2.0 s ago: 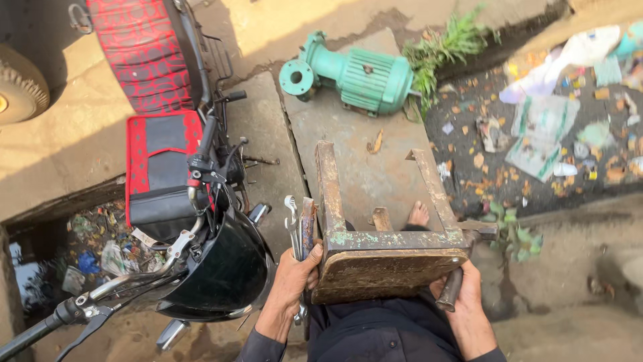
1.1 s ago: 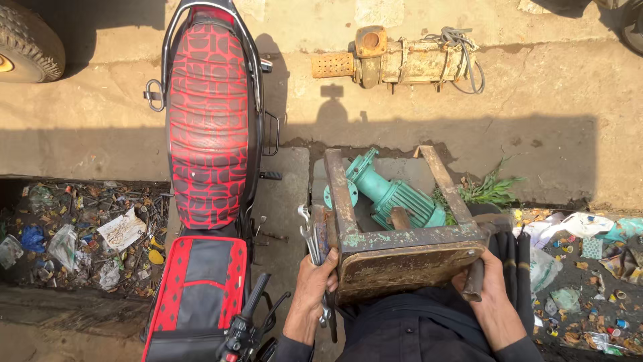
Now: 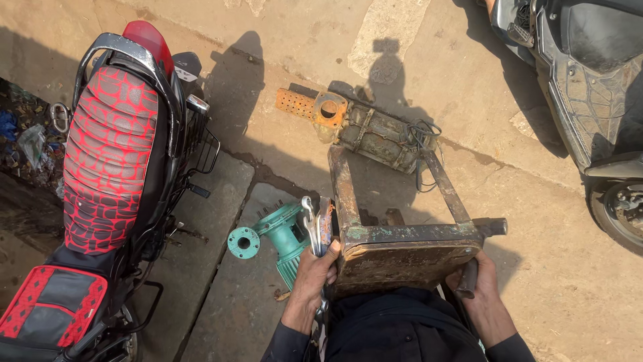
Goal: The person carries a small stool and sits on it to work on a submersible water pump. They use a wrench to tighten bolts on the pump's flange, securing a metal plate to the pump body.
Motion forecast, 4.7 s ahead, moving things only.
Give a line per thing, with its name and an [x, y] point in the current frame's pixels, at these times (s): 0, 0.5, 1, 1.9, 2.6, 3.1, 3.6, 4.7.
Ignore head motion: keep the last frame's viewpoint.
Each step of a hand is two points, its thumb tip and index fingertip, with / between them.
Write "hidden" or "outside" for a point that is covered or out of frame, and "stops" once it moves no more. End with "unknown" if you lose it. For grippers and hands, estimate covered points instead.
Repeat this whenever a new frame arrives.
small worn metal stool: [404, 241] [392, 194] [392, 187] [362, 203] [362, 183] stops
short sledgehammer: [477, 251] [460, 222] [446, 212] [396, 211] [399, 212] [465, 143] [454, 113] [458, 110]
bunch of wrenches and chisel: [318, 229] [315, 168] [324, 177] [318, 208] [315, 188] [420, 95] [426, 87] [436, 86]
left hand: [337, 241]/[339, 252] [328, 170]/[329, 183] [338, 174]/[333, 187] [328, 202]/[324, 210] [329, 187]/[327, 190] [430, 92]/[425, 90] [433, 82]/[433, 73] [300, 178]/[298, 181]
right hand: [469, 247]/[460, 250] [453, 213]/[445, 210] [440, 201]/[432, 201] [390, 209]/[386, 210] [386, 215]/[387, 219] [454, 149]/[455, 160] [457, 122]/[462, 118] [424, 237]/[425, 233]

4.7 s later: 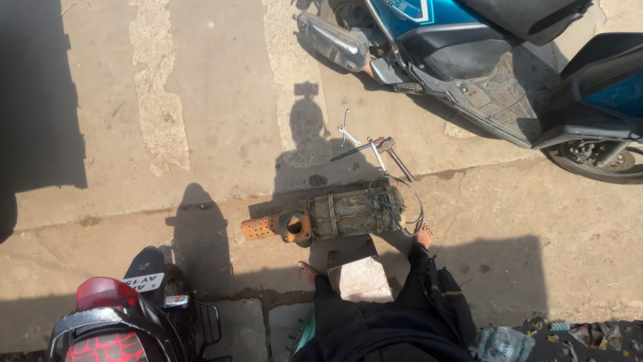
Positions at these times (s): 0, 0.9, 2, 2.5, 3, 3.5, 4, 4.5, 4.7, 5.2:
left hand: [302, 341]/[302, 340] outside/[316, 359] [277, 237]/[278, 238] [276, 222]/[278, 228] [277, 207]/[275, 211] [281, 210]/[275, 211] [272, 208]/[282, 218] [275, 219]/[280, 224] [275, 225]/[279, 228] [281, 233]/[287, 243]
right hand: [440, 324]/[438, 313] [462, 312]/[460, 301] [411, 211]/[413, 219] [414, 198]/[412, 201] [400, 186]/[397, 189] [391, 191]/[388, 194] [403, 186]/[401, 191] [413, 189]/[411, 186] [414, 192]/[414, 191] [360, 205]/[364, 206]

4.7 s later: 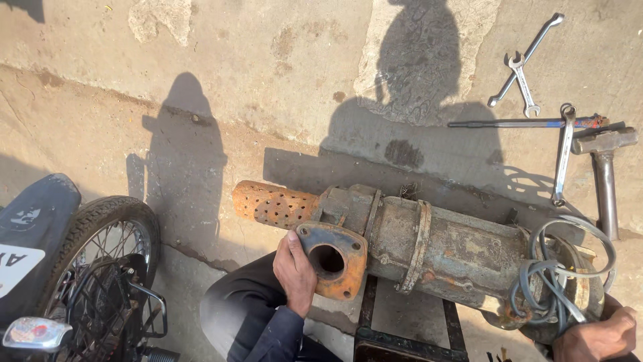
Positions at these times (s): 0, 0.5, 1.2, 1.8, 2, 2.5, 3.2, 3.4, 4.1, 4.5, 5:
small worn metal stool: [410, 340] [410, 340] [410, 340] [410, 340] [410, 340] outside outside outside outside outside outside
left hand: [291, 234]/[299, 233] [300, 245]/[305, 261] [306, 249]/[315, 261] [305, 236]/[308, 240] [281, 273]/[284, 260] [357, 352]/[357, 358] outside outside [358, 327]/[348, 323] [361, 314]/[355, 310] [376, 330]/[375, 312]
right hand: [632, 295]/[621, 281] [501, 288]/[499, 283] [348, 252]/[356, 256] [473, 292]/[492, 290] [592, 337]/[618, 353] outside outside outside [442, 354]/outside [438, 344]/[443, 352] [507, 315]/[511, 312]

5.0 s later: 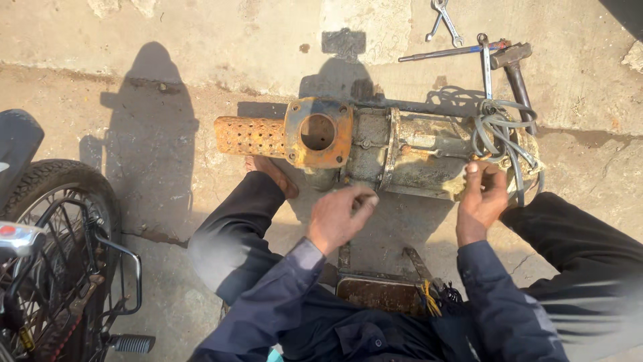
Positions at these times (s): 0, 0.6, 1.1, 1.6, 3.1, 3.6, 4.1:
long silver ring wrench: [437, 20] [444, 19] [405, 30] [377, 164] [365, 181] [361, 174] [363, 179]
left hand: [367, 199]/[364, 190] [357, 158]/[345, 148] [343, 117]/[339, 104] [361, 148]/[372, 131] [339, 185]/[335, 181] [360, 179]/[308, 161] [364, 165]/[313, 159]
right hand: [471, 165]/[473, 165] [431, 36]/[451, 38] [399, 72]/[397, 76] [382, 201]/[382, 193] [374, 193]/[380, 205] [371, 178]/[388, 196] [374, 186]/[390, 197]

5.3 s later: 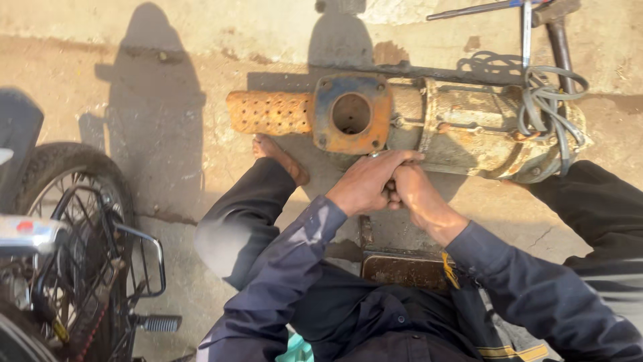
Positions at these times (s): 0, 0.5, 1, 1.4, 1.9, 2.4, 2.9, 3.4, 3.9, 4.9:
long silver ring wrench: [387, 173] [390, 169] [392, 166] [394, 164] [395, 162] [394, 168] [388, 168] [374, 167] [366, 169] [363, 168]
left hand: [399, 206]/[417, 154] [392, 198]/[396, 166] [397, 179]/[398, 161] [403, 182]/[399, 152] [399, 179]/[400, 152] [395, 186]/[398, 148] [388, 185]/[395, 158] [381, 180]/[385, 160] [377, 178]/[379, 160] [376, 177]/[377, 163]
right hand: [392, 169]/[383, 176] [396, 195]/[387, 198] [402, 84]/[407, 27] [380, 101]/[420, 37] [376, 96]/[418, 34] [410, 136]/[419, 112] [384, 219]/[390, 205] [375, 213]/[378, 201] [372, 211]/[374, 199] [371, 210]/[374, 197]

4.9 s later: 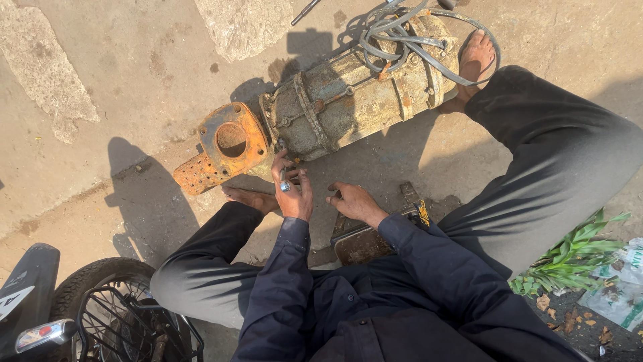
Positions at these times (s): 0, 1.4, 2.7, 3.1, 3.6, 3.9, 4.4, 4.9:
long silver ring wrench: [283, 173] [287, 171] [286, 172] [291, 170] [310, 154] [314, 150] [318, 145] [325, 146]
left hand: [301, 173]/[290, 163] [302, 172]/[290, 161] [300, 174]/[289, 161] [312, 170]/[290, 157] [329, 164]/[302, 144] [336, 162]/[302, 142] [336, 151]/[312, 138] [338, 153]/[319, 143]
right hand: [330, 201]/[332, 189] [325, 198]/[328, 186] [325, 199]/[328, 187] [325, 197]/[330, 184] [338, 193]/[347, 182] [344, 190]/[350, 180] [318, 104]/[333, 85] [220, 108]/[245, 45]

